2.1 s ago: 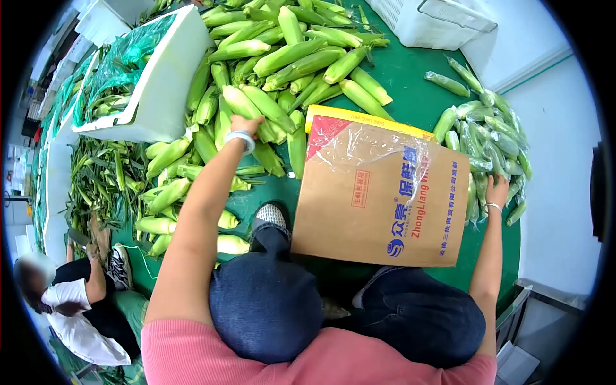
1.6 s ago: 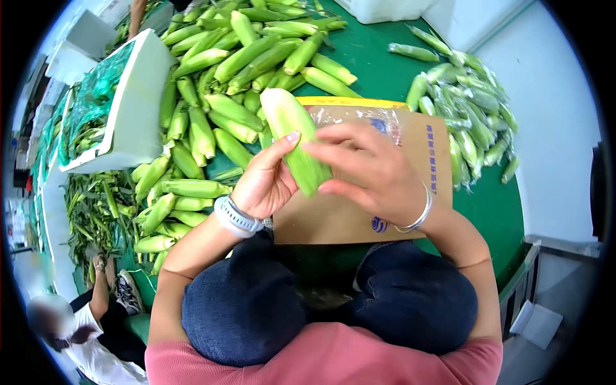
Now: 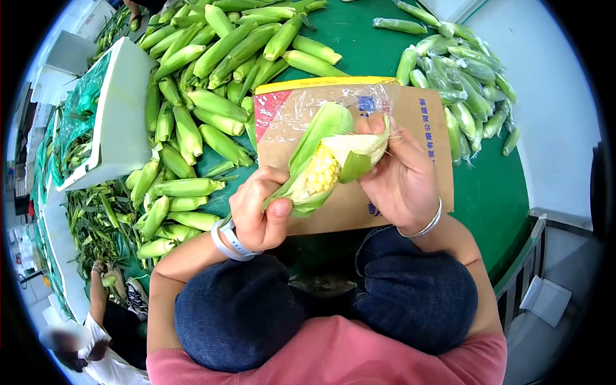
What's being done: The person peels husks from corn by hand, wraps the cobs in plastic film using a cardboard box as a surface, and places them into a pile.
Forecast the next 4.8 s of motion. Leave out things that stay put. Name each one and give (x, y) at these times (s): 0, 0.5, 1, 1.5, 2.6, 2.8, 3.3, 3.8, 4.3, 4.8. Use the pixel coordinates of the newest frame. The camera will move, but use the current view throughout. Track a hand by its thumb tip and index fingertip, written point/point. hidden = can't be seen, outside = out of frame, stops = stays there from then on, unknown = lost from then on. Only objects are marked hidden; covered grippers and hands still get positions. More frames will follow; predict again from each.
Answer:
green corn cob: (322, 162) (301, 139) (348, 97) (328, 95) (344, 112) (347, 179) (289, 164) (321, 204) (478, 71) hidden
green corn cob: hidden hidden hidden hidden (200, 118) (200, 118) (200, 118) (200, 118) (198, 118) (334, 63)
left hand: (290, 200)/(282, 193) (298, 166)/(312, 160) (323, 115)/(331, 78) (306, 146)/(286, 128) (344, 138)/(344, 91) (337, 193)/(356, 166) (280, 160)/(300, 134) (334, 174)/(328, 172) (213, 113)/(196, 125) (301, 105)/(302, 60)
right hand: (393, 116)/(380, 128) (302, 252)/(297, 235) (448, 131)/(439, 133) (337, 111)/(333, 76) (351, 81)/(351, 76) (353, 95)/(359, 86) (319, 207)/(299, 168) (373, 158)/(360, 148) (472, 72)/(478, 75) (383, 139)/(386, 149)

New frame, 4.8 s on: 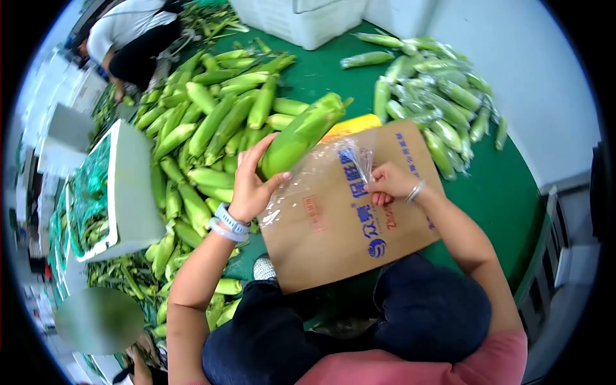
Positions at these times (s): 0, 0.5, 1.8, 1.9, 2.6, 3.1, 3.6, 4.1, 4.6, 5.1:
green corn cob: (300, 135) (347, 151) (344, 161) (351, 207) (293, 224) (332, 237) (444, 141) hidden hidden hidden
green corn cob: (203, 259) (203, 259) (203, 259) (203, 259) (203, 259) (203, 259) (203, 259) (202, 230) (337, 151) (312, 150)
yellow plastic film roll: (322, 136) (322, 136) (311, 136) stops
left hand: (284, 177)/(275, 137) (323, 179)/(330, 144) (334, 179)/(331, 146) (329, 223)/(339, 196) (286, 226)/(303, 206) (295, 230)/(303, 232) (209, 250)/(219, 265) (210, 241)/(207, 227) (314, 178)/(314, 147) (266, 207)/(263, 203)
right hand: (368, 185)/(374, 192) (330, 162)/(330, 153) (343, 139)/(339, 131) (345, 141)/(343, 133) (308, 259)/(289, 246) (370, 215)/(355, 208) (445, 159)/(443, 159) (369, 176)/(392, 180) (407, 116)/(403, 123) (323, 160)/(317, 136)

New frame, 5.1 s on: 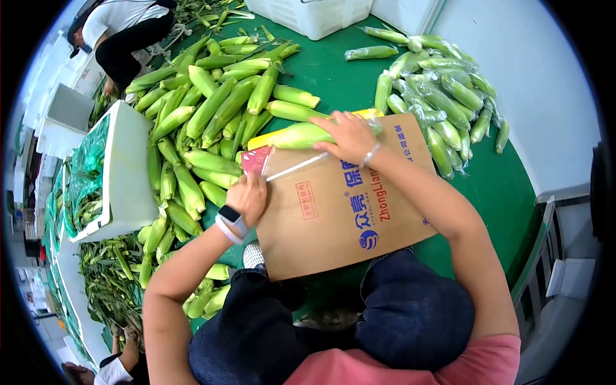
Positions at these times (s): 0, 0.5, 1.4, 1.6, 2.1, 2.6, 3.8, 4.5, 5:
green corn cob: (308, 135) (314, 211) (251, 250) (264, 200) (343, 202) (470, 63) hidden hidden hidden
green corn cob: (190, 189) (190, 189) (190, 189) (190, 189) (190, 189) (187, 189) (312, 139) (320, 238) (344, 179)
left hand: (259, 191)/(256, 187) (330, 261)/(326, 231) (238, 244)/(271, 258) (278, 219)/(282, 192) (297, 200)/(300, 196) (199, 210)/(188, 214) (303, 156)/(291, 128) (319, 272)/(311, 256) (327, 198)/(329, 172)
right hand: (319, 147)/(315, 122) (321, 190)/(317, 173) (344, 154)/(342, 140) (296, 242)/(283, 223) (387, 168)/(383, 165) (475, 71)/(474, 79) (313, 147)/(311, 124) (326, 239)/(316, 216) (346, 131)/(343, 127)

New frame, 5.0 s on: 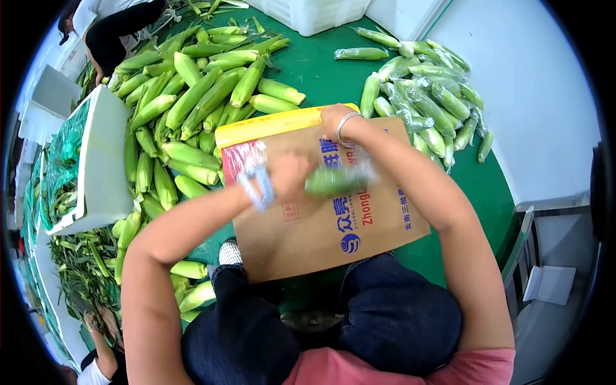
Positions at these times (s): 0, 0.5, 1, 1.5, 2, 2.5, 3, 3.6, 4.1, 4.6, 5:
green corn cob: (327, 180) (232, 243) (263, 194) (443, 79) hidden hidden hidden hidden hidden hidden hidden
green corn cob: (193, 189) (193, 189) (193, 189) (201, 192) (242, 161) (280, 189) (281, 200) (308, 132) (301, 141) (301, 241) (299, 185)
left hand: (310, 199)/(312, 172) (224, 244)/(253, 233) (216, 168)/(224, 173) (208, 182)/(204, 194) (223, 134)/(260, 137) (267, 162)/(299, 167) (264, 172)/(298, 179) (293, 148)/(302, 116) (273, 183)/(261, 166) (254, 278)/(253, 274) (328, 210)/(323, 173)
right hand: (332, 131)/(329, 127) (313, 203)/(310, 172) (326, 189)/(328, 169) (454, 87)/(462, 88) (324, 185)/(332, 164) (297, 210)/(302, 203) (302, 246)/(308, 240) (366, 173)/(369, 184) (304, 155)/(295, 119) (323, 256)/(308, 229) (296, 126)/(293, 115)

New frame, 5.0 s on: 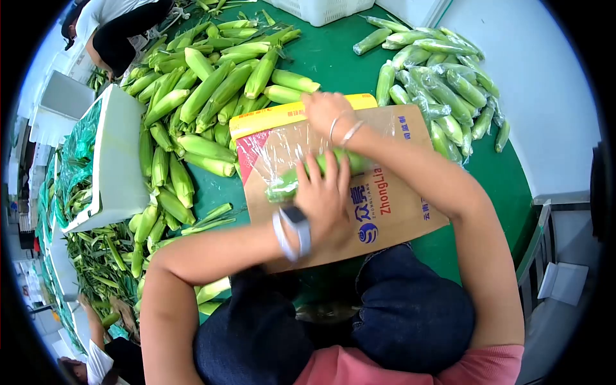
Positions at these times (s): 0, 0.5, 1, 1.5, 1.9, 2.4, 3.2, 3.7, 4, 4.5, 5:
green corn cob: (316, 174) (295, 305) (276, 172) (383, 63) hidden hidden hidden hidden hidden hidden hidden
green corn cob: (206, 148) (206, 148) (206, 148) (196, 142) (207, 147) (294, 87) (313, 144) (316, 186) (344, 143) (259, 280) (260, 188)
left hand: (345, 199)/(339, 161) (275, 314)/(301, 301) (268, 174)/(264, 150) (213, 130)/(211, 137) (204, 136)/(208, 149) (282, 127)/(270, 92) (234, 199)/(231, 197) (348, 222)/(347, 186) (338, 162)/(333, 132) (234, 286)/(281, 268) (250, 161)/(222, 139)
right hand: (311, 115)/(307, 104) (331, 132)/(328, 122) (293, 246)/(285, 232) (412, 97)/(426, 76) (387, 141)/(405, 147) (403, 162)/(401, 169) (339, 154)/(327, 128) (331, 133)/(330, 121) (352, 112)/(349, 108) (355, 152)/(355, 132) (294, 250)/(288, 224)

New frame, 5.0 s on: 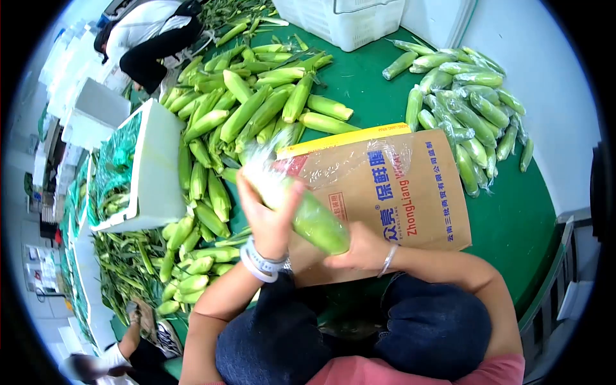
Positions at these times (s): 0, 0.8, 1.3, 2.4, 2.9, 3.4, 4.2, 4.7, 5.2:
green corn cob: (298, 207) (492, 86) hidden (352, 108) stops
green corn cob: (276, 180) (277, 179) (330, 128) (347, 261) (363, 164) (280, 270) (360, 214) (449, 111) hidden
green corn cob with brown patch: (246, 181) (246, 181) (246, 181) (246, 181) (246, 181) (246, 181) (246, 181) (246, 179) (269, 180)
left hand: (292, 183)/(268, 162) (287, 194)/(277, 194) (311, 153)/(306, 120) (314, 269)/(310, 278) (366, 185)/(354, 156) (269, 255)/(320, 270) (336, 209)/(334, 213) (262, 174)/(256, 181) (288, 241)/(283, 192)
right hand: (326, 263)/(322, 240) (491, 97)/(500, 84) (399, 175)/(411, 187) (366, 272)/(357, 249) (363, 141)/(363, 135) (380, 174)/(374, 156) (393, 171)/(382, 159) (445, 129)/(449, 111) (339, 204)/(340, 192)

